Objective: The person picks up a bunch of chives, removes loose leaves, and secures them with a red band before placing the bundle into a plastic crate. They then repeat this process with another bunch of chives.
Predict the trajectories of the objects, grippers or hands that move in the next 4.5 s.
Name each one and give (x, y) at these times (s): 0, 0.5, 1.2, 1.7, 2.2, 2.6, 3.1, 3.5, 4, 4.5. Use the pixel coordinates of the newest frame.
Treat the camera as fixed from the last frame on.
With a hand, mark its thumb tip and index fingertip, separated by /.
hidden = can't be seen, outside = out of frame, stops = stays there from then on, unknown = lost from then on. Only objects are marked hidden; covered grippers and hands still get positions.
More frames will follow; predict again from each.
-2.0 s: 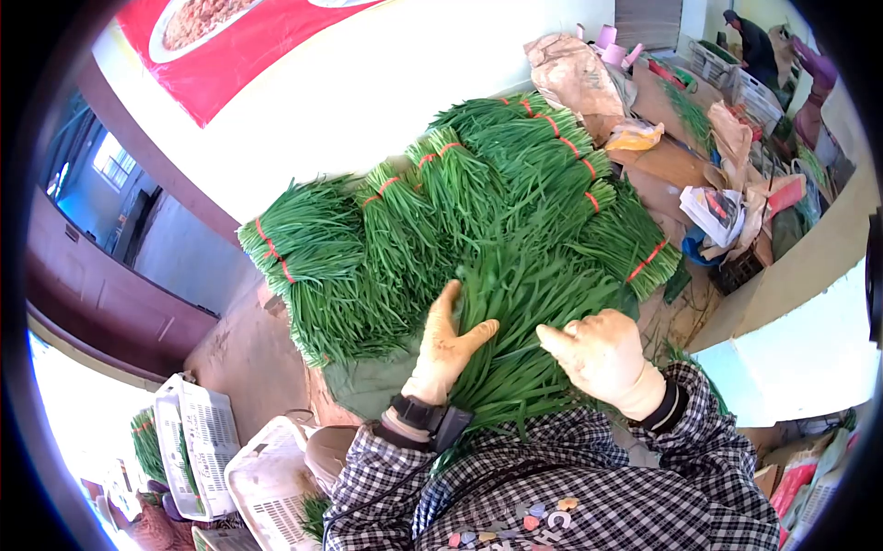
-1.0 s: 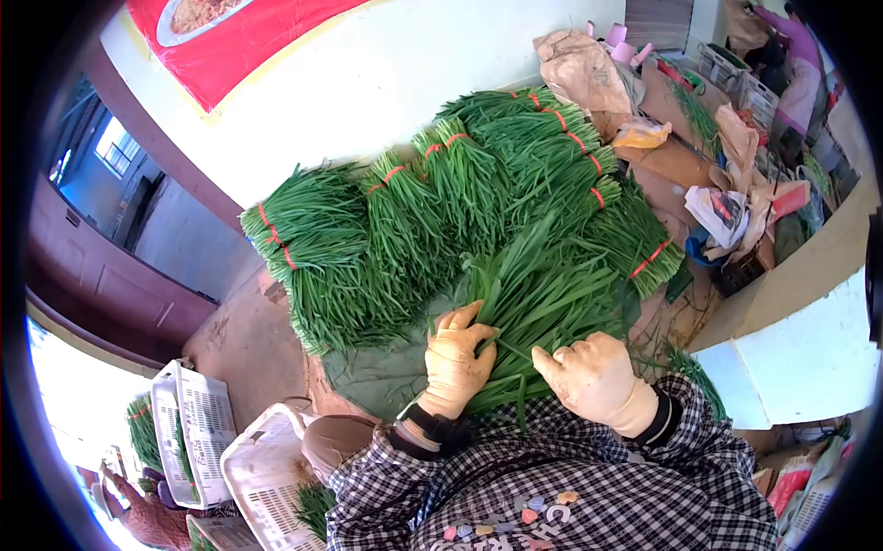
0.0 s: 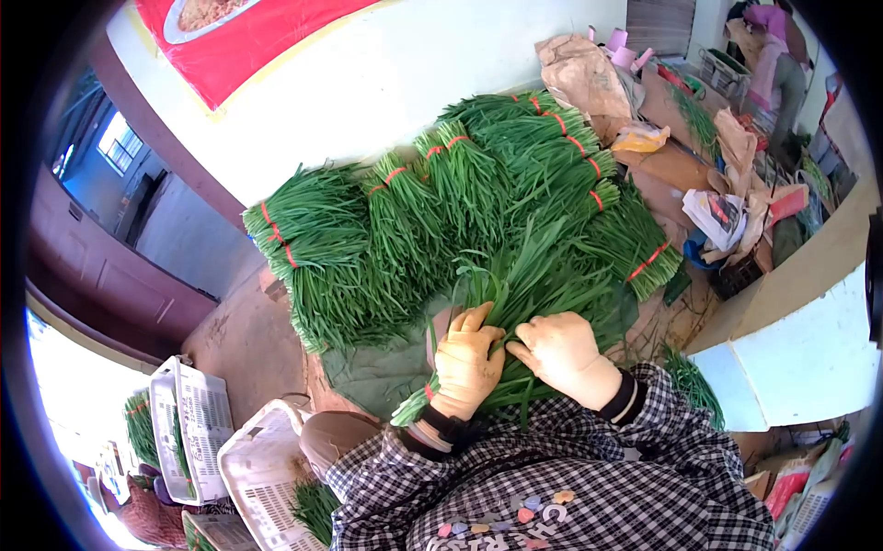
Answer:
chive bundle with red band: (517, 320) (520, 327) (496, 351) (482, 363) (347, 328) (240, 435) (264, 527) (274, 528) (286, 532) outside
left hand: (496, 342)/(498, 326) (487, 337)/(492, 323) (467, 422)/(426, 344) (466, 416)/(421, 347) (359, 370)/(359, 344) (282, 442)/(278, 412) (290, 505)/(280, 488) (291, 501)/(286, 483) (303, 527)/(247, 519) (301, 544)/(284, 533)
right hand: (517, 338)/(534, 339) (506, 404)/(516, 399) (550, 309)/(538, 293) (516, 294)/(522, 296) (587, 237)/(582, 206) (297, 469)/(250, 397) (303, 512)/(236, 491) (284, 493)/(225, 490) (278, 506)/(264, 517) (282, 452)/(248, 446)

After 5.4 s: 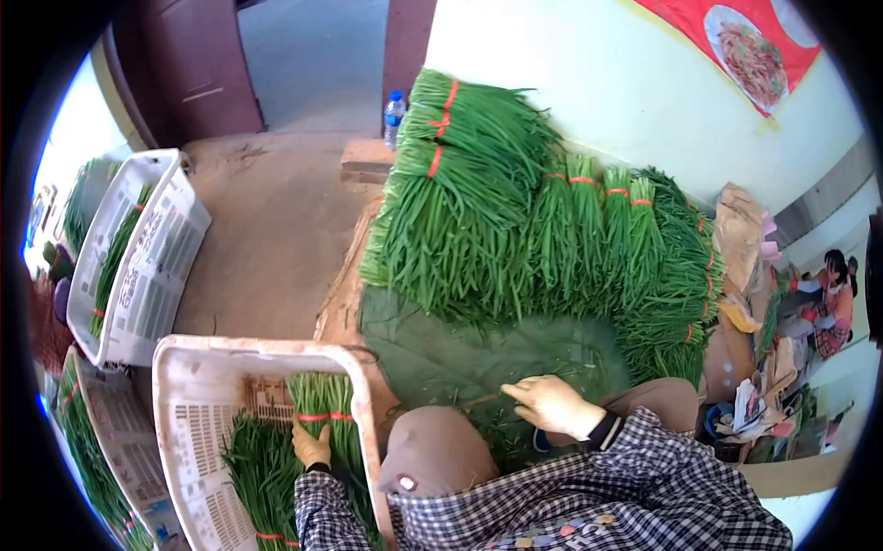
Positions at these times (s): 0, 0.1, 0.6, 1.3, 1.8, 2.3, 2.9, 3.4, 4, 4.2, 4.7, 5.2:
chive bundle with red band: (335, 448) (331, 449) hidden hidden hidden hidden hidden (377, 535) stops
chive bundle with red band: hidden hidden hidden (666, 385) (656, 390) (658, 380) (687, 410) (704, 350) (646, 347) (652, 355) (665, 373) (668, 377)
left hand: (327, 427)/(292, 411) (325, 429)/(289, 412) (313, 419)/(285, 393) (529, 408)/(527, 385) (511, 432)/(500, 424) (516, 432)/(508, 415) (633, 400)/(626, 377) (715, 379)/(704, 375) (656, 403)/(650, 377) (660, 409)/(653, 383) (680, 414)/(668, 388) (684, 416)/(671, 390)
right hand: (519, 406)/(507, 383) (514, 397)/(501, 373) (629, 323)/(627, 315) (663, 409)/(673, 405) (663, 411)/(685, 401) (663, 412)/(679, 403) (671, 467)/(686, 441) (714, 460)/(692, 412) (735, 396)/(743, 386) (722, 383)/(725, 376) (718, 370)/(706, 372) (720, 378)/(704, 383)

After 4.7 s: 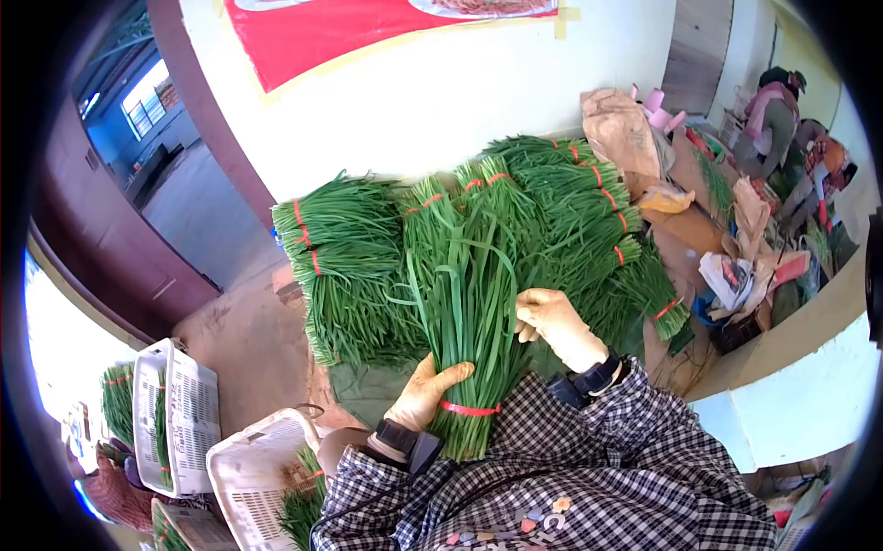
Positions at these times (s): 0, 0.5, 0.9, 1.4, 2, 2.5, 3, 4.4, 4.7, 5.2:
chive bundle with red band: (469, 331) (483, 331) (487, 330) (490, 331) (502, 333) (506, 333) (513, 347) (515, 337) (542, 324) (570, 370)
loose chive leaf: hidden hidden hidden hidden hidden hidden (630, 311) (724, 415) hidden hidden
left hand: (468, 362)/(467, 342) (484, 360)/(482, 341) (481, 362)/(477, 342) (482, 363)/(476, 343) (495, 376)/(492, 349) (499, 379)/(496, 353) (512, 363)/(500, 334) (511, 359)/(502, 339) (526, 359)/(523, 315) (551, 404)/(547, 339)
right hand: (513, 302)/(509, 309) (529, 305)/(526, 317) (564, 324)/(553, 330) (577, 339)/(572, 334) (635, 292)/(625, 284) (608, 266)/(619, 228) (676, 290)/(684, 273) (728, 388)/(729, 385) (668, 407)/(667, 385) (617, 390)/(600, 379)

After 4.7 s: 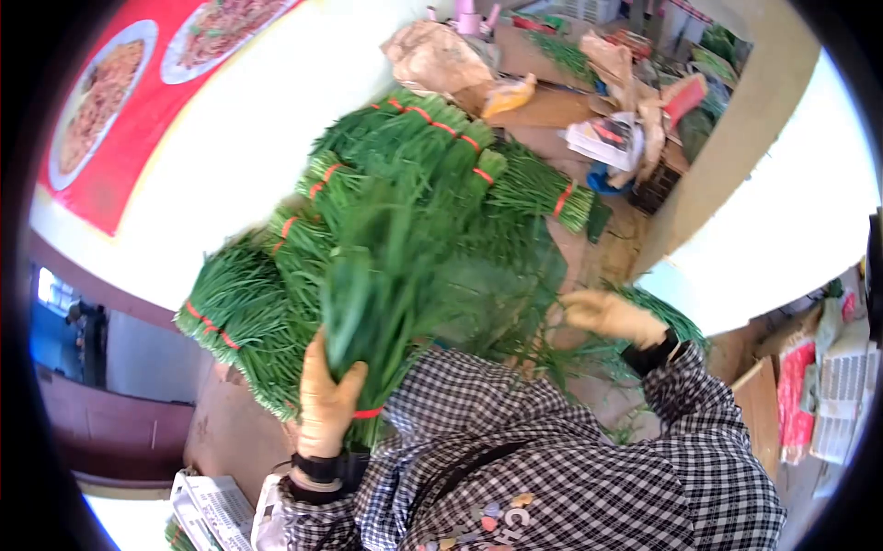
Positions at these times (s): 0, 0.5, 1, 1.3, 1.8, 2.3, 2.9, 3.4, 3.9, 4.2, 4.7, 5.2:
chive bundle with red band: (375, 310) (419, 345) (426, 338) (425, 337) (428, 342) (428, 342) (428, 350) (430, 339) (433, 349) (442, 351) (455, 341) (436, 347)
loose chive leaf: hidden hidden hidden hidden hidden hidden (457, 383) (442, 404) (549, 327) (668, 279) hidden hidden
left hand: (357, 361)/(331, 322) (402, 393)/(349, 340) (400, 364)/(371, 326) (396, 366)/(372, 331) (396, 364)/(373, 333) (401, 367)/(366, 331) (419, 417)/(357, 352) (422, 419)/(361, 357) (416, 421)/(361, 363) (411, 410)/(368, 351) (436, 325)/(414, 297) (385, 322)/(382, 304)
right hand: (578, 320)/(570, 294) (486, 339)/(458, 338) (504, 304)/(494, 295) (556, 252)/(549, 231) (490, 334)/(485, 318) (474, 329)/(481, 341) (464, 355)/(460, 354) (449, 390)/(435, 383) (580, 277)/(570, 290) (661, 286)/(664, 283) (489, 321)/(467, 300) (492, 322)/(482, 311)

